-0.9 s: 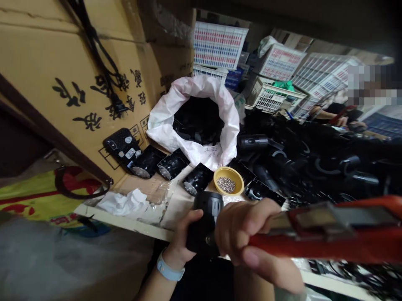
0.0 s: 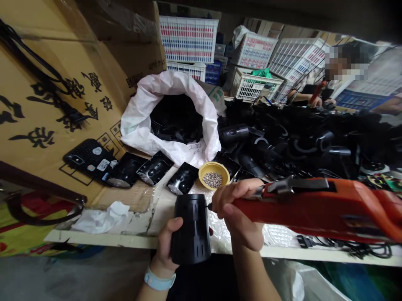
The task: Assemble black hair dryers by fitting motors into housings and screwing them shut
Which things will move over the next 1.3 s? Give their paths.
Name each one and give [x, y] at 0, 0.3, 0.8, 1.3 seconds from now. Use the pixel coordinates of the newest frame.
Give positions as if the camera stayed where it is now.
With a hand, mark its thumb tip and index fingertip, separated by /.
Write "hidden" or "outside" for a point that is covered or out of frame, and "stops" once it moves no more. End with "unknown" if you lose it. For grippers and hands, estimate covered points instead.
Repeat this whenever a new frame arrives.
black cylindrical hair dryer housing: [190, 228] [184, 232] [182, 224] [184, 227]
red electric screwdriver: [314, 209] [280, 176] [387, 211] [324, 236]
left hand: [181, 219]/[200, 218] [176, 215]/[200, 222] [170, 217]/[190, 202] [173, 216]/[193, 207]
right hand: [226, 203]/[239, 197] [221, 222]/[231, 207] [283, 212]/[296, 193] [229, 229]/[242, 221]

